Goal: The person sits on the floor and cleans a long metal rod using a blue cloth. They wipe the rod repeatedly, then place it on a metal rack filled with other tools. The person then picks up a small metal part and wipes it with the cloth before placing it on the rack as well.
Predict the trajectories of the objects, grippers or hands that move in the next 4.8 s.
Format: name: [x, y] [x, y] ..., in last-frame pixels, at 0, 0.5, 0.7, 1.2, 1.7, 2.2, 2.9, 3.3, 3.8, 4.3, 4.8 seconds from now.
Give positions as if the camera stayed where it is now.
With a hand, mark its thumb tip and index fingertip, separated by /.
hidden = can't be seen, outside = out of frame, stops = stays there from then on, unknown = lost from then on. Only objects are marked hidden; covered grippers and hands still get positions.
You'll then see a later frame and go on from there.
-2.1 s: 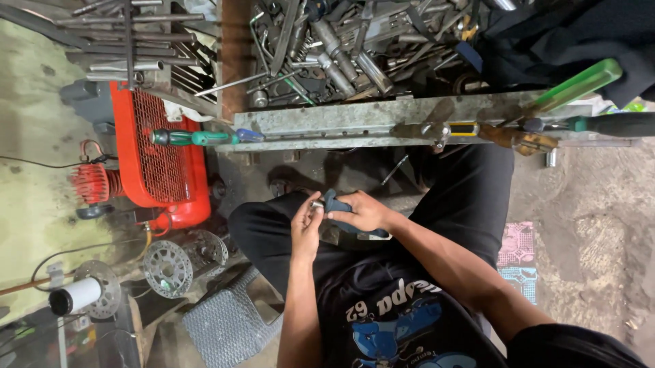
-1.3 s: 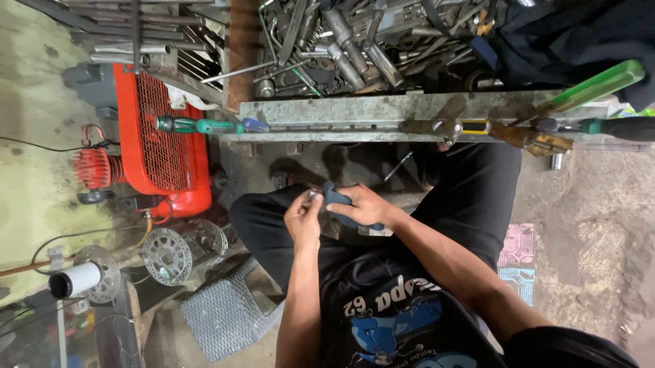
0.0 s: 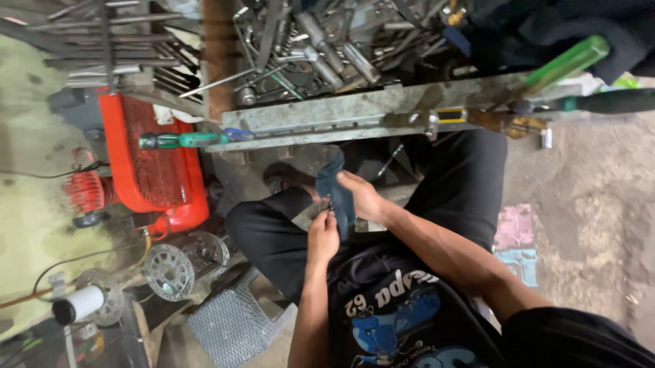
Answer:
blue cloth: [339, 194] [345, 213] [340, 198] [347, 191] [335, 197] [341, 211] [338, 223] [338, 223] [329, 215] [335, 217] [324, 197]
metal rod with socket end: [331, 208] [326, 214] [321, 208] [342, 208] [330, 195] [333, 186] [313, 194] [312, 197] [306, 198] stops
left hand: [332, 214]/[333, 212] [328, 222]/[331, 219] [317, 218]/[318, 225] [343, 214]/[344, 217] [330, 204]/[335, 200] [333, 206]/[341, 222] [314, 195]/[314, 182] [314, 199]/[312, 190] [313, 198]/[308, 191] [313, 199]/[309, 188] [310, 192]/[306, 189]
right hand: [339, 173]/[320, 190] [328, 179]/[322, 194] [349, 159]/[326, 178] [347, 171]/[341, 179] [337, 187]/[327, 182] [332, 188]/[324, 197] [325, 213]/[323, 217] [325, 200]/[321, 208] [318, 213]/[317, 208] [321, 197]/[317, 203] [317, 204]/[324, 195]

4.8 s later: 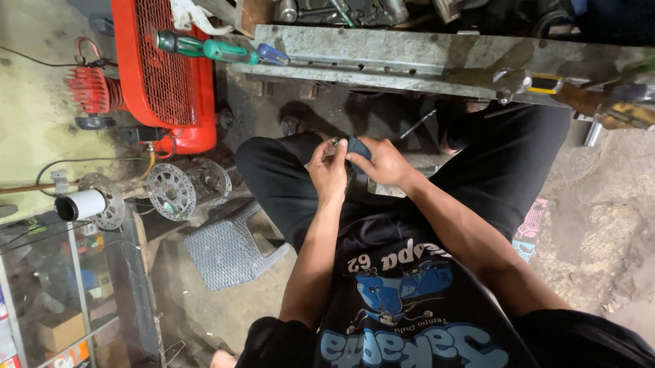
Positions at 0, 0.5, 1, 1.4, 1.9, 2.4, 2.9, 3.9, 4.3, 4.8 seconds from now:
blue cloth: [357, 151] [364, 155] [365, 163] [373, 164] [362, 154] [373, 161] [369, 144] [379, 144] [376, 134] [391, 134]
metal rod with socket end: [336, 144] [342, 144] [346, 140] [290, 131] [340, 136] [300, 141] [354, 151] [363, 153] [362, 160] [352, 167]
left hand: [342, 143]/[337, 139] [340, 130]/[332, 133] [347, 141]/[344, 130] [259, 127]/[262, 118] [322, 130]/[324, 120] [276, 124]/[283, 117] [356, 162]/[353, 139] [367, 160]/[363, 161] [362, 161]/[360, 182] [344, 170]/[339, 181]
right hand: [348, 157]/[357, 149] [352, 159]/[356, 154] [357, 151]/[358, 154] [368, 133]/[362, 137] [357, 147]/[361, 141] [369, 145]/[370, 140] [360, 139]/[359, 128] [391, 108]/[371, 124] [367, 128]/[373, 123] [381, 130]/[388, 124]

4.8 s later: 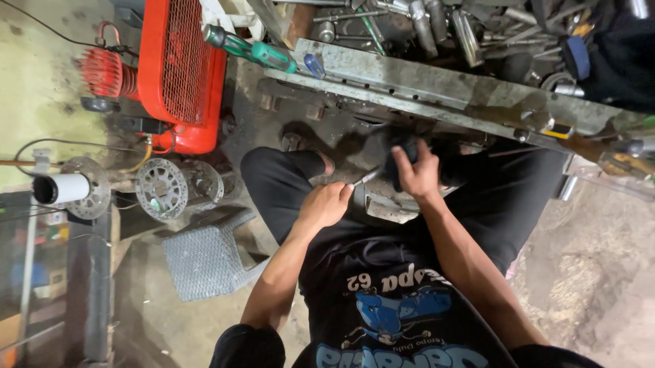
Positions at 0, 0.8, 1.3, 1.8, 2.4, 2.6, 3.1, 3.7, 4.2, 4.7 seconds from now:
blue cloth: [399, 158] [376, 170] [387, 182] [406, 169] [389, 181] [370, 171] [374, 180] [385, 190] [359, 177] [371, 187]
metal rod with socket end: [357, 183] [367, 190] [366, 176] [372, 186] [377, 175] [361, 169] [370, 152] [363, 173] [341, 162] [352, 165]
left hand: [351, 185]/[342, 195] [367, 193]/[359, 197] [357, 182]/[361, 191] [359, 189]/[364, 207] [365, 180]/[366, 201] [360, 180]/[378, 180] [366, 174]/[382, 171] [357, 177]/[358, 163] [345, 163]/[346, 158] [355, 168]/[357, 157]
right hand: [391, 152]/[397, 148] [361, 177]/[374, 173] [417, 147]/[382, 157] [435, 134]/[412, 142] [414, 138]/[390, 156] [404, 136]/[369, 134] [389, 155]/[385, 145] [371, 184]/[374, 179] [351, 185]/[365, 161] [362, 181]/[373, 179]

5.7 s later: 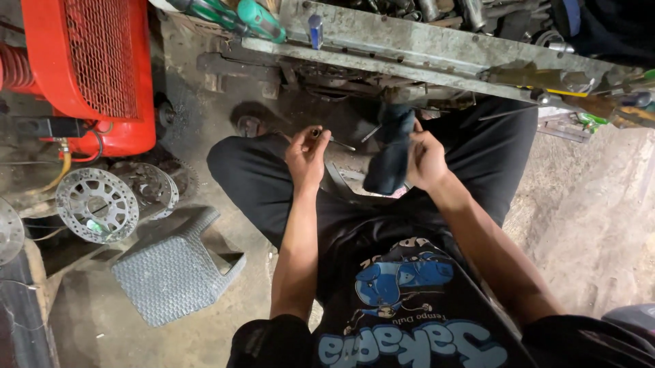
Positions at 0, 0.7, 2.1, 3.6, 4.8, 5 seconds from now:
blue cloth: [390, 151] [350, 156] [379, 184] [369, 157] [381, 154] [384, 141]
metal rod with socket end: [332, 140] [329, 141] [356, 152] [339, 137] [355, 171] [363, 176]
left hand: [326, 133]/[321, 128] [333, 142]/[331, 136] [342, 140]/[343, 133] [336, 134]/[341, 133] [353, 176]/[353, 175] [366, 180]/[368, 180]
right hand: [413, 132]/[398, 112] [342, 166]/[354, 144] [373, 168]/[368, 170] [363, 162]/[376, 151] [374, 146]/[376, 127] [371, 135]/[380, 128]

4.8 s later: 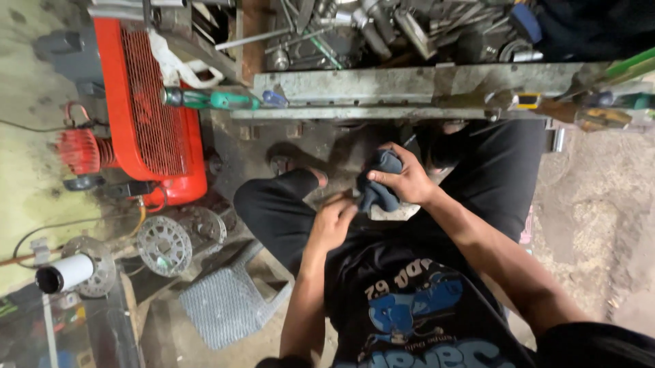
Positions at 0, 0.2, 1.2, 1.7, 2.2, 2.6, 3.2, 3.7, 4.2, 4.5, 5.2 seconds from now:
blue cloth: [381, 182] [389, 167] [357, 172] [362, 173] [371, 167] [367, 168] [373, 170] [373, 172] [375, 170] [352, 167] [352, 168]
metal rod with socket end: [358, 199] [365, 204] [345, 172] [349, 171] [359, 171] [357, 171] [362, 171] [364, 172] [402, 174] [533, 171] outside
black and green screwdriver: [642, 101] [642, 101] [642, 101] outside [642, 138] [469, 94] [432, 96] stops
left hand: [356, 204]/[358, 203] [367, 208]/[371, 208] [343, 173]/[349, 173] [344, 174]/[355, 172] [356, 169]/[365, 169] [356, 170]/[364, 173] [362, 171]/[370, 174] [365, 176]/[373, 176] [389, 191]/[384, 179] [343, 169]/[355, 168] [344, 167]/[355, 172]
right hand: [372, 176]/[375, 157] [374, 164]/[384, 156] outside outside outside [474, 97]/[517, 62] [434, 109]/[447, 76] [421, 162]/[438, 173] [394, 181]/[401, 169] [552, 178]/[556, 169] outside

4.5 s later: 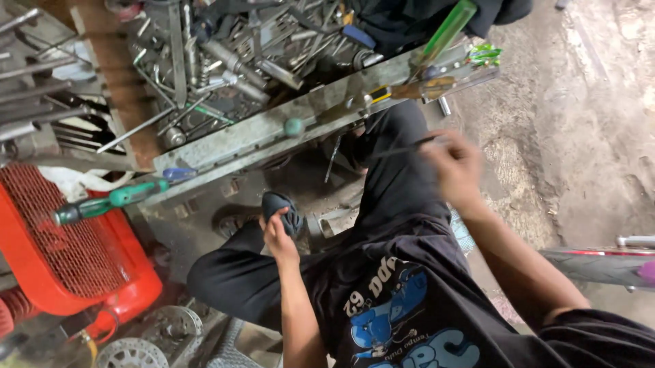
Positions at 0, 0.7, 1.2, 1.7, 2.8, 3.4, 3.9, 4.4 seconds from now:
metal rod with socket end: [411, 148] [507, 62] [495, 60] [442, 123] [257, 123] [293, 144] [298, 135] [287, 144]
black and green screwdriver: [293, 128] [293, 128] [293, 128] [293, 128] hidden [339, 156] [338, 142] [324, 147]
left hand: [273, 217]/[286, 211] [273, 215]/[288, 214] [276, 216]/[289, 216] [280, 215]/[290, 212] [289, 211]/[296, 209] stops
right hand: [426, 147]/[426, 139] [515, 61]/[525, 52] [509, 59]/[517, 51] [471, 123]/[474, 105] [258, 128]/[264, 111] [299, 139]/[299, 126] [294, 134]/[297, 118] [283, 147]/[282, 127]

